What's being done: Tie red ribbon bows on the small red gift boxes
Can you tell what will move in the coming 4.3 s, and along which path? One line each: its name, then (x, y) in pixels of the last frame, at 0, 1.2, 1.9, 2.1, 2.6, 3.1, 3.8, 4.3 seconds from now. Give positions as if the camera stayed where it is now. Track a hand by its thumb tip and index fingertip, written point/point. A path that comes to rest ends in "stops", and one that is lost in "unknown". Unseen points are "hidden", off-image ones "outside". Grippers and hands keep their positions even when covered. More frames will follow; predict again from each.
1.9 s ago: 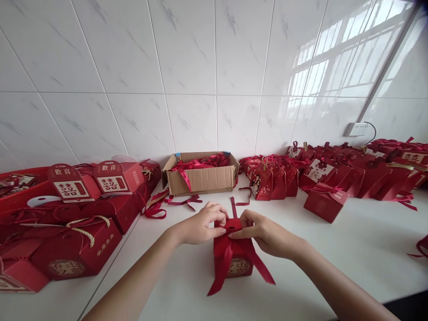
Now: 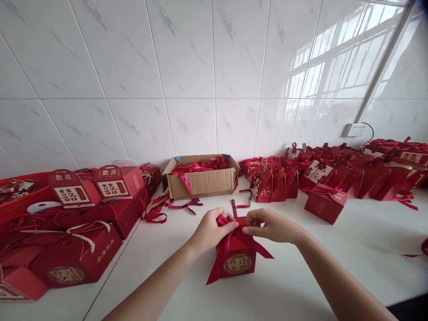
small red gift box with gold emblem: (236, 251) (237, 252) (237, 250) (233, 247) (301, 202) stops
red satin ribbon: (238, 226) (237, 233) (240, 231) (235, 228) (303, 189) stops
small red gift box with rope handle: (78, 256) (78, 256) (78, 256) (78, 256) (78, 256) (78, 256) (165, 248) (218, 243)
left hand: (239, 222)/(232, 225) (240, 229)/(235, 232) (240, 231)/(224, 232) (240, 227)/(232, 227) (222, 205)/(216, 200) (171, 209)/(165, 202) unknown
right hand: (242, 228)/(255, 233) (244, 224)/(259, 233) (248, 220)/(261, 227) (256, 252)/(243, 215) (302, 224)/(322, 206) (290, 263)/(283, 245) (291, 267)/(284, 248) (291, 266)/(283, 249)

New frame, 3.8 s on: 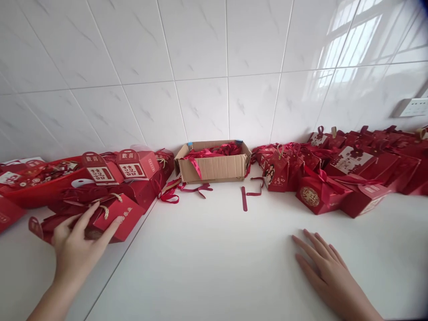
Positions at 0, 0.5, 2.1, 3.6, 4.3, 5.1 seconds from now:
small red gift box with rope handle: (174, 224) (221, 226) (221, 226) (222, 228) (220, 226) (223, 223)
red satin ribbon: hidden hidden (222, 185) (242, 216) (245, 226) (249, 194)
right hand: (299, 257)/(292, 238) (298, 255)/(291, 238) (289, 191)/(281, 176) (244, 209)/(257, 204) (239, 197)/(231, 196) (296, 140)/(293, 150)

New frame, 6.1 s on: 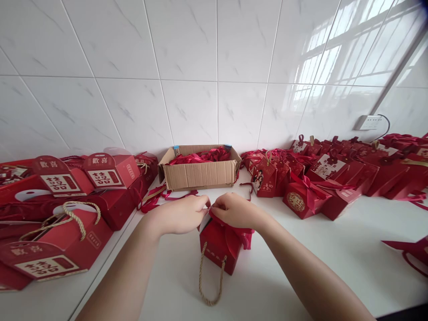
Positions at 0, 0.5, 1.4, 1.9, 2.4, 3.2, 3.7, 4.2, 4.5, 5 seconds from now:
small red gift box with rope handle: (222, 243) (222, 242) (219, 239) (217, 233) stops
red satin ribbon: (241, 233) (227, 220) (220, 218) (217, 213) (217, 214) (217, 214) (216, 214) (217, 213) (216, 210) (216, 217)
left hand: (206, 212)/(206, 216) (191, 210)/(190, 210) (200, 223)/(196, 225) (194, 218)/(189, 222) (195, 219)/(190, 221) (193, 224)/(194, 222) (204, 216)/(191, 221) (205, 216)/(191, 218) (205, 209)/(191, 214) (202, 221)/(190, 223)
right hand: (219, 213)/(228, 215) (224, 203)/(227, 210) (245, 224)/(242, 222) (240, 205)/(237, 208) (232, 216)/(231, 210) (241, 221)/(237, 222) (230, 219)/(233, 217) (236, 209)/(233, 210) (239, 207)/(236, 209) (240, 219)/(233, 218)

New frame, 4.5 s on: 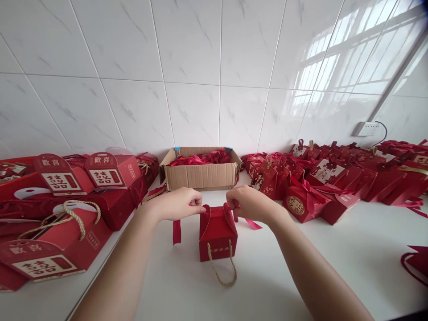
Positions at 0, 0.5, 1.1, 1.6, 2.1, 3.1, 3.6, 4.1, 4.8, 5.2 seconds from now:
small red gift box with rope handle: (218, 234) (217, 234) (217, 234) (218, 235) (220, 240) (223, 239) (224, 239) (231, 242) (232, 246) (231, 246)
red satin ribbon: (217, 212) (217, 218) (216, 213) (217, 215) (218, 216) (223, 214) (226, 213) (230, 215) (231, 220) (231, 220)
left hand: (206, 210)/(192, 215) (203, 223)/(192, 224) (204, 209)/(188, 217) (211, 194)/(185, 198) (200, 175)/(187, 189) (186, 159)/(196, 168) (194, 169)/(203, 161) (197, 166)/(194, 155) (201, 170)/(199, 156) (203, 169)/(199, 155)
right hand: (240, 209)/(237, 212) (241, 222)/(233, 220) (242, 214)/(240, 218) (230, 216)/(240, 215) (234, 194)/(252, 203) (263, 156)/(256, 174) (258, 166)/(256, 160) (260, 164)/(263, 158) stops

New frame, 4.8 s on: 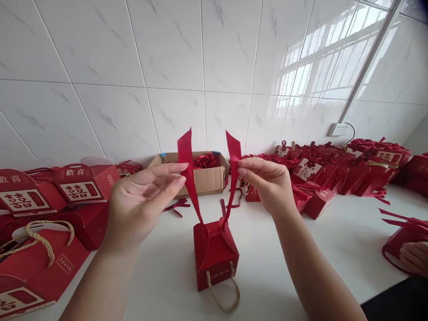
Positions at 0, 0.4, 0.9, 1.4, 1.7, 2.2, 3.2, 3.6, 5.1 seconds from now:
red satin ribbon: (214, 228) (214, 228) (212, 225) (213, 224) (212, 183) (212, 186) (206, 203) (208, 194) (215, 239)
left hand: (182, 180)/(180, 165) (184, 179)/(179, 164) (175, 172)/(169, 158) (182, 174)/(178, 172) (198, 184)/(200, 177) (209, 188)/(200, 170) (203, 191)/(202, 184) (201, 183)/(204, 162) (210, 243)/(210, 228)
right hand: (240, 173)/(241, 163) (241, 172)/(242, 163) (248, 166)/(251, 158) (245, 167)/(246, 159) (233, 176)/(228, 171) (220, 189)/(218, 172) (223, 198)/(209, 204) (225, 192)/(212, 189) (222, 250)/(212, 225)

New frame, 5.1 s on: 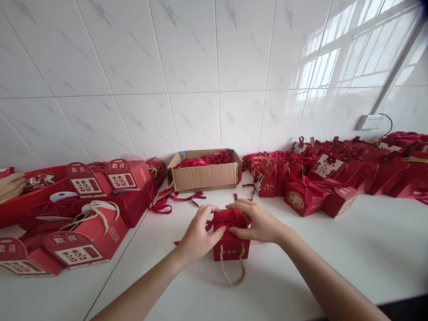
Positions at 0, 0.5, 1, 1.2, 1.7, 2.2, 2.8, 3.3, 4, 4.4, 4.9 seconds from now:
small red gift box with rope handle: (231, 235) (231, 235) (231, 235) (232, 234) (240, 232) (245, 237) (248, 236) (250, 235) (244, 238) (243, 237) (242, 241)
red satin ribbon: (228, 223) (230, 221) (229, 221) (230, 221) (239, 220) (239, 217) (237, 212) (239, 212) (236, 219) (237, 222) (236, 218)
left hand: (224, 226)/(223, 213) (226, 224)/(216, 219) (225, 223)/(217, 229) (223, 222)/(210, 228) (228, 225)/(221, 228) (230, 228)/(227, 224) (232, 211)/(229, 206) (240, 209)/(235, 211) (226, 222)/(218, 228) (222, 223)/(214, 232) (226, 216)/(233, 221)
right hand: (234, 232)/(225, 211) (241, 217)/(248, 216) (244, 221)/(257, 228) (246, 223)/(254, 226) (253, 218)/(254, 222) (243, 214)/(239, 210) (239, 214)/(232, 208) (239, 217)/(235, 204) (240, 215)/(239, 219) (241, 217)/(242, 223) (237, 222)/(233, 226)

